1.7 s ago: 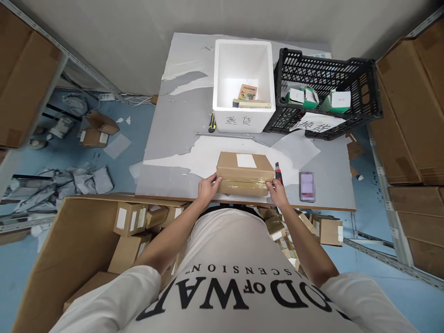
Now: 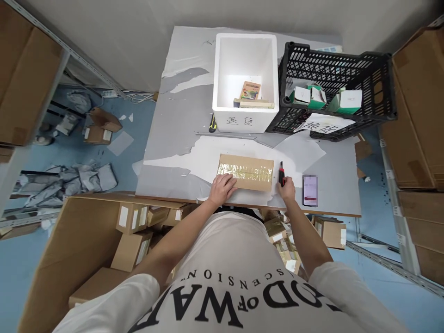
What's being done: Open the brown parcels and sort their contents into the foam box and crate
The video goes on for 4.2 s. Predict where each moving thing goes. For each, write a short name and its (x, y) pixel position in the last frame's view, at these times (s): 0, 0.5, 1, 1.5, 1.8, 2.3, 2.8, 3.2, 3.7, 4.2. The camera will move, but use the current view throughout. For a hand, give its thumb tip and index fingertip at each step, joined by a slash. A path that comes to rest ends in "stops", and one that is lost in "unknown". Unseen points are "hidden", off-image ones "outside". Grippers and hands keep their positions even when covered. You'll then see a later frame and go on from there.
red and black utility knife: (281, 174) (237, 170) (236, 171) (259, 173) (282, 177) (288, 181) (284, 186) stops
left hand: (237, 188)/(238, 181) (237, 189)/(238, 182) (236, 189)/(237, 181) (237, 189)/(237, 182) (237, 189)/(237, 182) (237, 189)/(237, 181) (241, 191)/(237, 166) (242, 192)/(236, 162) stops
right hand: (280, 183)/(284, 177) (248, 177)/(237, 166) (248, 176)/(233, 169) (274, 175)/(255, 173) (306, 182)/(279, 176) (310, 192)/(292, 180) (287, 192)/(289, 181) (287, 192)/(289, 181) (285, 191)/(287, 180) (287, 195)/(287, 184)

